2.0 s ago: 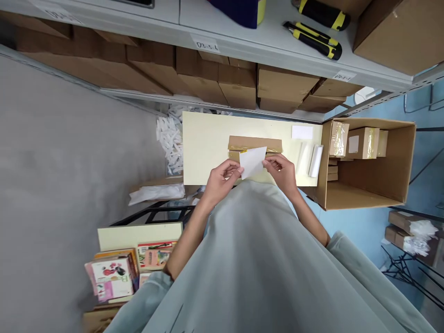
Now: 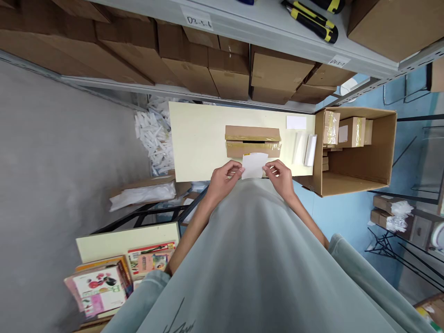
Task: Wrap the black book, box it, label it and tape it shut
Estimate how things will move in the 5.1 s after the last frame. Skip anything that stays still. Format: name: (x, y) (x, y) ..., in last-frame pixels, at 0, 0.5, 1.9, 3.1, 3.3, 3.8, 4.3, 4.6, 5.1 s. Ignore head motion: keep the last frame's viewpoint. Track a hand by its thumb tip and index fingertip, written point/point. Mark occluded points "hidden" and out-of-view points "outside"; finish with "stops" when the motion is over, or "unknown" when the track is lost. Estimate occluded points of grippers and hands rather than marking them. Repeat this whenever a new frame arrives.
white shipping label: (254, 166) (255, 165) (242, 155) (244, 134) (253, 144) (257, 143) (253, 143) stops
left hand: (246, 168)/(242, 171) (247, 167)/(242, 170) (236, 158)/(231, 160) (239, 139)/(236, 144) (248, 146)/(244, 149) (251, 146)/(246, 148) (245, 145)/(243, 147) stops
right hand: (264, 166)/(264, 170) (264, 164)/(264, 169) (273, 149)/(276, 142) (265, 128)/(265, 128) (264, 143)/(261, 146) (264, 143)/(265, 147) (260, 143)/(261, 147) stops

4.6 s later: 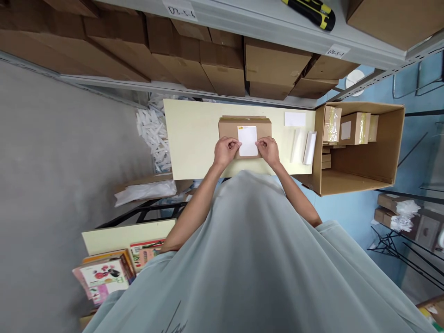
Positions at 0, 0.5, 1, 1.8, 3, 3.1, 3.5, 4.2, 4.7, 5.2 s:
small cardboard box: (245, 137) (245, 137) (245, 137) (245, 139) (233, 132) (218, 131) (109, 148) stops
orange and blue tape dispenser: outside outside outside outside outside outside outside (200, 103) (216, 132) (220, 154)
left hand: (240, 144)/(240, 145) (240, 143)/(239, 143) (243, 146)/(242, 130) (223, 125)/(220, 126) (218, 133)/(220, 124) (217, 106)/(220, 99) outside (212, 134)/(209, 129) (214, 150)/(216, 140) (210, 135)/(213, 137)
right hand: (257, 142)/(256, 145) (257, 142)/(257, 144) (251, 144)/(254, 130) (265, 128)/(273, 127) (262, 130)/(261, 122) (255, 100)/(255, 85) outside (211, 127)/(215, 111) (223, 149)/(226, 141) (237, 166)/(244, 159)

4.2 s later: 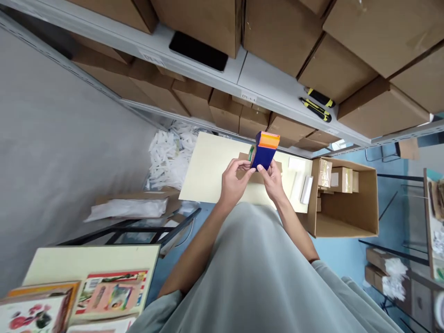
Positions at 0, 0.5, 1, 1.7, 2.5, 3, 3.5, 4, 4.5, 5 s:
small cardboard box: (251, 169) (251, 169) (251, 169) (251, 169) (251, 169) (270, 161) (279, 169) (273, 171) (271, 171) (259, 173)
orange and blue tape dispenser: (264, 152) (266, 167) (266, 181) (281, 173) (274, 174) (270, 174) (304, 179) (286, 180) (290, 165) (276, 88)
left hand: (255, 168)/(252, 165) (257, 179)/(256, 172) (261, 170)/(258, 170) (225, 163)/(223, 165) (235, 164)/(230, 160) (261, 185)/(250, 157) (263, 183)/(247, 157) (264, 184)/(248, 157) (273, 182)/(265, 155) (276, 126)/(278, 96)
right hand: (259, 164)/(256, 153) (264, 179)/(259, 174) (266, 193)/(267, 190) (279, 177)/(284, 180) (270, 175)/(279, 180) (269, 176)/(278, 179) (312, 181)/(316, 184) (290, 184)/(292, 183) (295, 168)/(296, 170) (283, 102)/(283, 97)

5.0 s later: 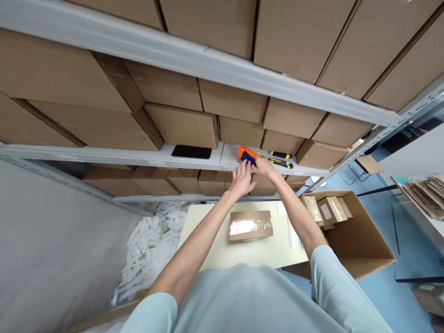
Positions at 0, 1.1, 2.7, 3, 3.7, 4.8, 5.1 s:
white shipping label: hidden hidden (256, 221) (255, 241) (255, 237) (252, 231) (252, 231)
left hand: (255, 181)/(250, 162) (249, 222)/(234, 222) unknown
right hand: (254, 165)/(253, 162) (262, 219)/(272, 216) (272, 239)/(271, 232) (274, 227)/(272, 223) (269, 229)/(269, 232) (258, 231)/(258, 219) (257, 230)/(257, 219)

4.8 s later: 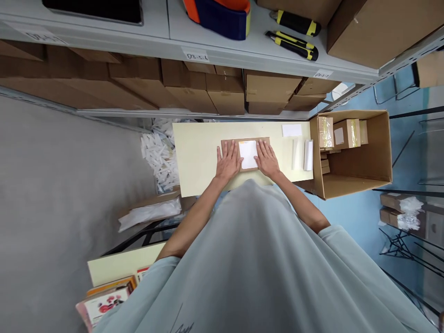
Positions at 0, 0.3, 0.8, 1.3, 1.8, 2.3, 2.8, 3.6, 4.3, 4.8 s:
small cardboard box: (246, 154) (246, 154) (245, 156) (257, 155) (370, 162) (355, 156) (348, 132) (372, 147) hidden hidden
left hand: (244, 158)/(240, 143) (246, 158)/(244, 144) (221, 155)/(216, 152) (234, 146)/(232, 144) (358, 154)/(351, 139) (340, 146)/(341, 141) (338, 140)/(336, 138) (307, 189)/(299, 192) outside outside
right hand: (254, 156)/(255, 143) (253, 155)/(254, 142) (272, 152)/(276, 150) (282, 160)/(279, 159) (357, 181)/(351, 175) unknown

